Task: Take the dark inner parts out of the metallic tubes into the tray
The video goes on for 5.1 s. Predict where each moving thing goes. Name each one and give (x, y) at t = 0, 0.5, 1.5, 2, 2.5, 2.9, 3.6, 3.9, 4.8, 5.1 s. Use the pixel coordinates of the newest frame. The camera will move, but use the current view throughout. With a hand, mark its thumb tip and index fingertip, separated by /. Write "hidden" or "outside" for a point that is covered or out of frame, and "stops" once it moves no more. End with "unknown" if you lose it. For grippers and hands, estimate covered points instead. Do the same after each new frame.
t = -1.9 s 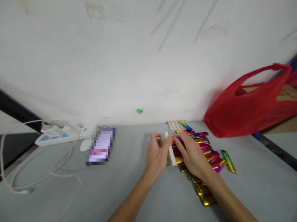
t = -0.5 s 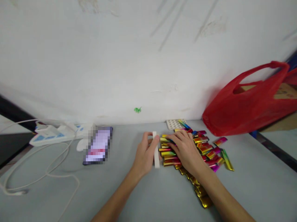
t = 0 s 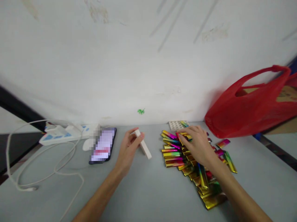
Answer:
white plastic slotted tray: (143, 144) (138, 146) (137, 147) (137, 147) (137, 146) (137, 148) (141, 168) (139, 168) (148, 170) (150, 172)
green and gold metallic tube: (230, 162) (230, 162) (230, 162) (230, 162) (219, 147) hidden hidden hidden hidden hidden
magenta and gold metallic tube: (223, 144) (223, 144) (223, 144) (240, 158) hidden hidden hidden hidden hidden hidden
left hand: (143, 133)/(139, 130) (141, 152)/(130, 141) (183, 142)/(175, 131) (172, 142)/(166, 128) (138, 145)/(137, 138) (138, 148)/(140, 140) (141, 166)/(148, 147) (139, 164)/(149, 150) (148, 163)/(149, 156) (149, 165)/(150, 157)
right hand: (179, 135)/(178, 133) (188, 126)/(188, 126) (229, 148)/(220, 142) (230, 155)/(236, 163) (213, 147)/(215, 147) (174, 146)/(173, 145) (156, 148)/(155, 150) (148, 169)/(143, 171) (134, 196)/(140, 189) (137, 189)/(141, 186)

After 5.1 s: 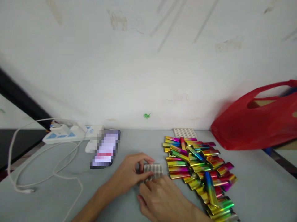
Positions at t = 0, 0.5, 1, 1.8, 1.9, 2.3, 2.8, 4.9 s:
left hand: (153, 173)/(154, 164) (152, 169)/(154, 162) (152, 167)/(152, 164) (152, 166)/(152, 164) stops

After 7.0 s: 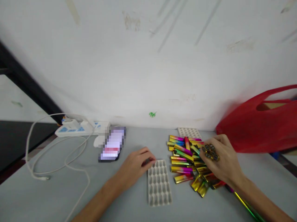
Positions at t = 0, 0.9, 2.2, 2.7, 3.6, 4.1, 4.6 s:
bunch of colorful metallic tubes: (211, 153) (189, 154) hidden hidden hidden hidden hidden
dark gold metallic tube: hidden hidden (242, 181) (193, 144) hidden hidden hidden
red and gold metallic tube: hidden hidden (174, 136) (174, 136) (174, 133) (202, 147) (248, 170)
magenta and gold metallic tube: hidden hidden (239, 186) (239, 186) (239, 186) (239, 186) (258, 184)
right hand: (201, 149)/(204, 149) (178, 159)/(180, 151) (234, 182)/(241, 183) (188, 144)/(188, 145) (176, 134)/(174, 134) unknown

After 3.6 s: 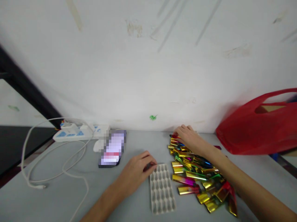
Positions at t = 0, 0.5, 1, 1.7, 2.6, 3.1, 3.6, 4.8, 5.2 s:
red and gold metallic tube: (175, 136) (204, 150) (251, 173) hidden hidden hidden hidden hidden hidden
magenta and gold metallic tube: (243, 190) (243, 190) (262, 187) (232, 172) (232, 172) hidden hidden hidden hidden
bunch of gold and pink metallic tubes: (187, 185) (187, 185) (187, 185) (184, 182) (188, 187) (200, 156) (200, 148) hidden hidden

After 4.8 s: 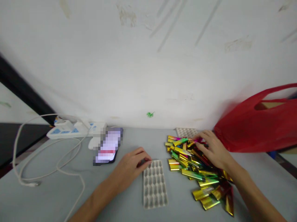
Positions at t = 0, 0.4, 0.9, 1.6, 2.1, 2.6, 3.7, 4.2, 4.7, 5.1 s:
pink and gold metallic tube: (194, 142) (194, 143) (194, 141) (175, 155) (172, 169) (170, 169) (172, 169) (172, 171) (166, 168) (162, 166)
left hand: (151, 161)/(152, 165) (151, 162)/(151, 166) (152, 162)/(152, 165) (152, 164)/(153, 166) (151, 163)/(153, 165) (152, 163)/(153, 165) (152, 163)/(153, 165) (152, 163)/(153, 166) (152, 163)/(153, 163) (152, 180)/(154, 166)
right hand: (196, 143)/(194, 142) (197, 140)/(194, 139) (197, 136)/(198, 135) (176, 140)/(175, 161) (170, 156)/(176, 181) (169, 154)/(170, 179) (173, 154)/(176, 180) (169, 160)/(175, 183) unknown

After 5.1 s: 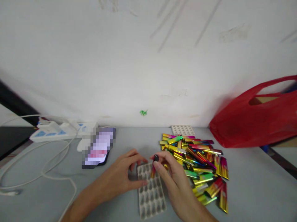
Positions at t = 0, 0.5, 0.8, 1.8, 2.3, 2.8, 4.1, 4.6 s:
pink and gold metallic tube: (155, 166) (148, 167) (147, 168) (145, 166) stops
silver and gold metallic tube: hidden hidden hidden hidden hidden hidden (170, 146) (165, 161)
left hand: (146, 181)/(148, 166) (151, 184)/(146, 177) (151, 177)/(148, 171) (150, 174)/(150, 169) stops
right hand: (155, 163)/(151, 164) (148, 172)/(144, 168) (147, 175)/(144, 168) (172, 152)/(174, 148) (173, 151)/(172, 147) (173, 150)/(173, 145) (172, 142)/(173, 144) (165, 161)/(161, 159)

